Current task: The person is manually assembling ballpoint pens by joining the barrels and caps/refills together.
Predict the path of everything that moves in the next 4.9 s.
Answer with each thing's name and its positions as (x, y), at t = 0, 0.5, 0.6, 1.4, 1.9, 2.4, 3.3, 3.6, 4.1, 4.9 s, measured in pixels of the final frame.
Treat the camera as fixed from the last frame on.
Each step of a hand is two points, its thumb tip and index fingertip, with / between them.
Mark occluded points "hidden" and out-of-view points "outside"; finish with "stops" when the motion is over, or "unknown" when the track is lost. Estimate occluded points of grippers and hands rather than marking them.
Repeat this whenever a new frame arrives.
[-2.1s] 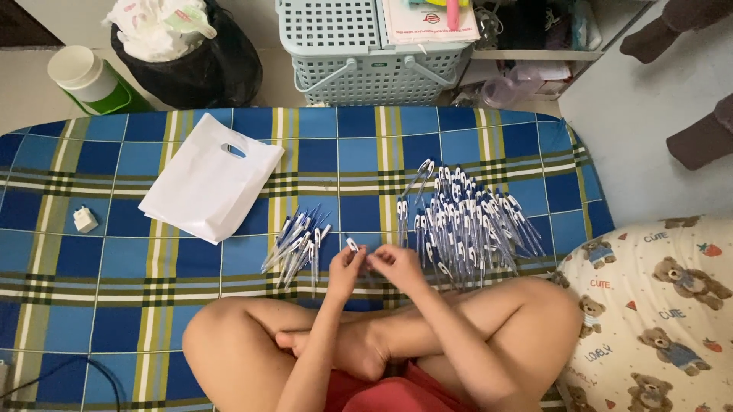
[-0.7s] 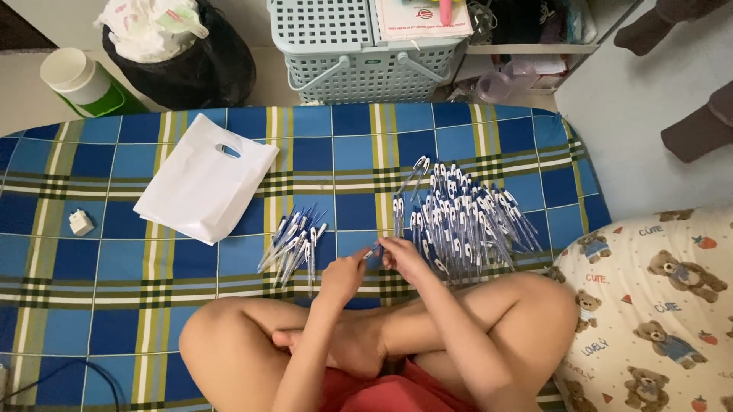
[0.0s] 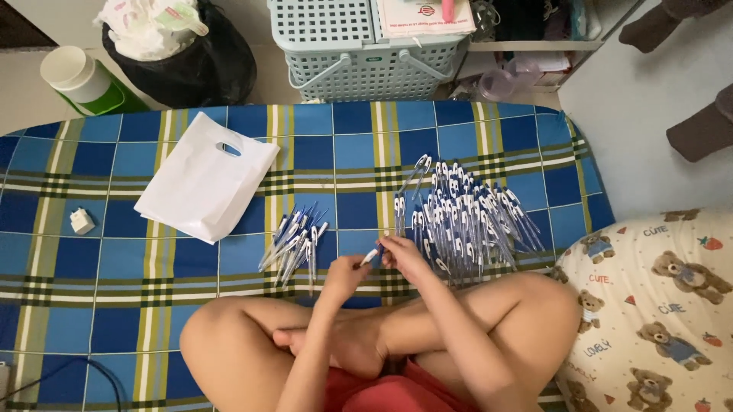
blue and white ballpoint pen: (368, 259) (366, 252) (365, 252) (293, 234) hidden hidden hidden hidden hidden hidden
blue and white ballpoint pen: (397, 214) (397, 214) (397, 214) (400, 221) (348, 250) (369, 256) (375, 258) (371, 259) (362, 261) (360, 259)
left hand: (370, 265)/(371, 262) (374, 258)/(374, 255) (372, 259)/(372, 255) (308, 239)/(295, 229) (355, 241)/(350, 235) (376, 259)/(375, 256) (368, 262)/(381, 251) (364, 261)/(381, 249) (359, 264)/(363, 243) (364, 263)/(365, 258)
right hand: (378, 237)/(377, 240) (370, 239)/(372, 242) (369, 238)/(370, 242) (396, 235)/(401, 239) (359, 267)/(363, 263) (370, 237)/(371, 240) (395, 220)/(395, 225) (422, 212)/(419, 217) (381, 231)/(381, 237) (377, 233)/(376, 236)

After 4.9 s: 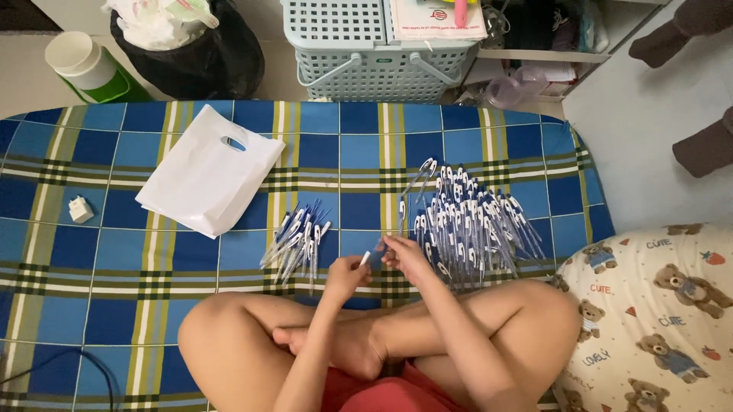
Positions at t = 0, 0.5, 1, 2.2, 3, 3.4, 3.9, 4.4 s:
blue and white ballpoint pen: (364, 261) (369, 251) (331, 235) (343, 242) stops
blue and white ballpoint pen: (402, 217) (402, 217) (403, 221) (377, 254) (367, 262) (370, 254) (369, 251) (329, 236)
left hand: (368, 265)/(369, 260) (378, 252)/(375, 249) (336, 237)/(328, 230) (374, 255)/(384, 257) (360, 268)/(373, 257) (375, 257)/(375, 255) (374, 256)/(373, 254) (335, 238)/(329, 234)
right hand: (382, 235)/(381, 238) (371, 241)/(371, 245) (393, 243)/(402, 250) (429, 218)/(422, 221) (399, 229)/(397, 234) (382, 237)/(382, 240) (370, 243)/(373, 248) (414, 251)/(421, 250)

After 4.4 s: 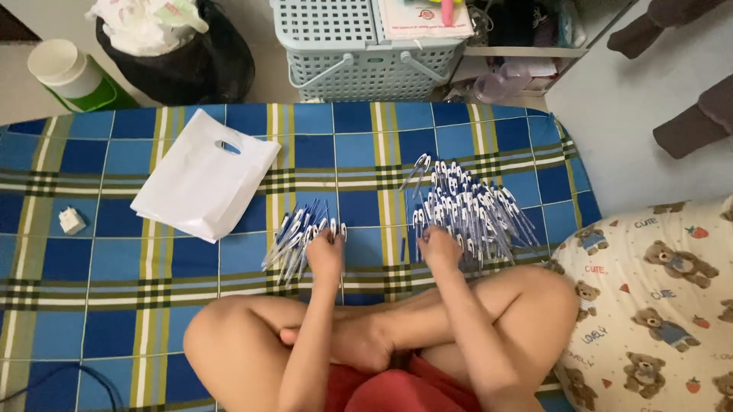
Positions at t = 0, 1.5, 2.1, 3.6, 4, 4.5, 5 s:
blue and white ballpoint pen: (421, 228) (367, 239) (366, 242) (351, 248) (335, 245) (332, 241) hidden
left hand: (338, 234)/(332, 231) (360, 246)/(368, 240) (364, 249)/(370, 234) (353, 251)/(353, 245) (338, 247)/(340, 241) (331, 244)/(332, 233) (333, 240)/(321, 228)
right hand: (416, 243)/(423, 242) (386, 209)/(384, 210) (378, 203)/(379, 208) (357, 226)/(358, 230) (350, 239)/(352, 230) (364, 222)/(373, 216) (409, 227)/(416, 230)

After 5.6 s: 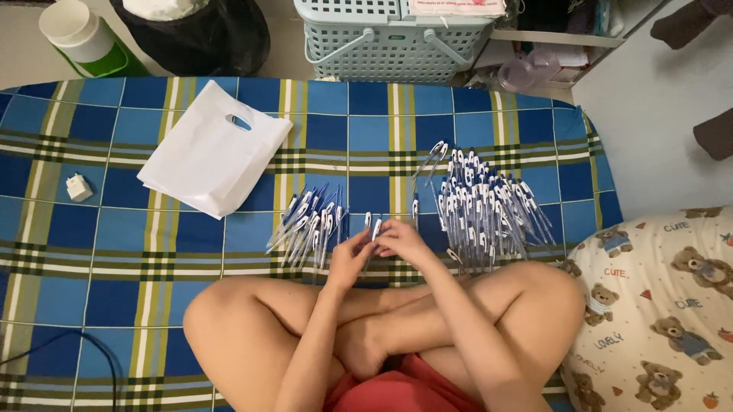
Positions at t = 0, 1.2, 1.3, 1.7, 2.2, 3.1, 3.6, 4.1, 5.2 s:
blue and white ballpoint pen: (376, 233) (372, 235) (373, 236) (367, 234) (365, 234) (358, 244) (351, 248) (339, 237) (350, 240)
left hand: (378, 243)/(374, 230) (370, 238)/(377, 233) (370, 239)/(377, 235) (367, 239)/(372, 225) (359, 232)/(364, 234) (356, 250)/(365, 240) (354, 258)/(356, 246) (341, 242)/(345, 234) (360, 242)/(360, 241)
right hand: (374, 239)/(376, 231) (384, 218)/(375, 218) (395, 209)/(387, 207) (378, 222)/(377, 223) (375, 223)/(371, 226) (386, 215)/(381, 221) (388, 215)/(382, 221) (387, 216)/(382, 220) (359, 235)/(360, 232)

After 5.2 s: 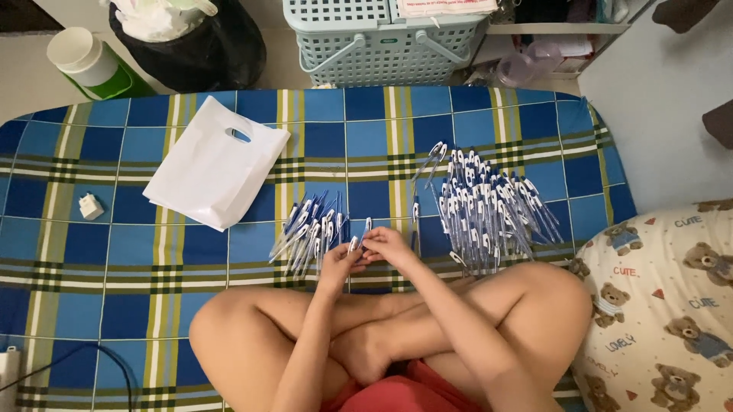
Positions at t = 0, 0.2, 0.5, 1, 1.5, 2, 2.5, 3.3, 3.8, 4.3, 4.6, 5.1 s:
blue and white ballpoint pen: (416, 220) (416, 220) (416, 220) (416, 220) (416, 220) (416, 220) (410, 221) (378, 236) (379, 249) stops
left hand: (362, 248)/(363, 246) (359, 249)/(360, 246) (352, 253)/(356, 246) (347, 254)/(352, 248) (347, 238)/(342, 227) (375, 243)/(384, 225) (340, 228)/(350, 207) (381, 244)/(380, 234) (383, 250)/(387, 249) (380, 249)/(387, 247) (377, 250)/(385, 245) (376, 248)/(386, 241)
right hand: (361, 241)/(363, 237) (362, 232)/(370, 221) (360, 234)/(360, 231) (361, 232)/(362, 234) (380, 216)/(380, 216) (409, 227)/(420, 229) (410, 232)/(416, 231) (381, 247)/(384, 240) (382, 231)/(386, 232) (396, 219)/(389, 223) (395, 219)/(387, 224) (392, 218)/(380, 224)

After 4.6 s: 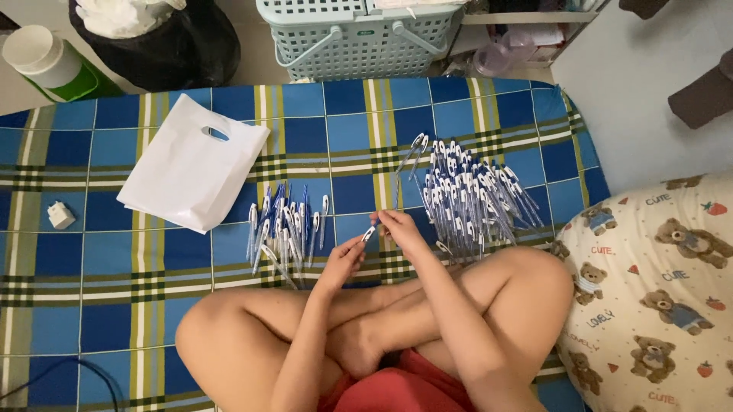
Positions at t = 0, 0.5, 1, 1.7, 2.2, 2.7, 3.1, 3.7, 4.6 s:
blue and white ballpoint pen: (368, 235) (365, 235) (360, 234) (357, 230) (342, 237) (360, 232) (357, 228) (290, 221) hidden
thin blue pen refill: (396, 237) (396, 237) (396, 237) hidden hidden hidden hidden (398, 234) (321, 231)
left hand: (362, 242)/(370, 237) (360, 240)/(370, 233) (358, 238)/(366, 231) (352, 232)/(358, 228) (335, 247)/(343, 236) (360, 240)/(366, 238) (360, 233)/(361, 230) (295, 224)/(286, 215) (281, 231)/(276, 223)
right hand: (378, 210)/(371, 215) (375, 209)/(363, 216) (396, 197)/(389, 201) (367, 219)/(364, 227) (391, 203)/(385, 214) (371, 213)/(371, 218) (365, 220)/(362, 224) (393, 224)/(402, 230) (324, 227)/(329, 222)

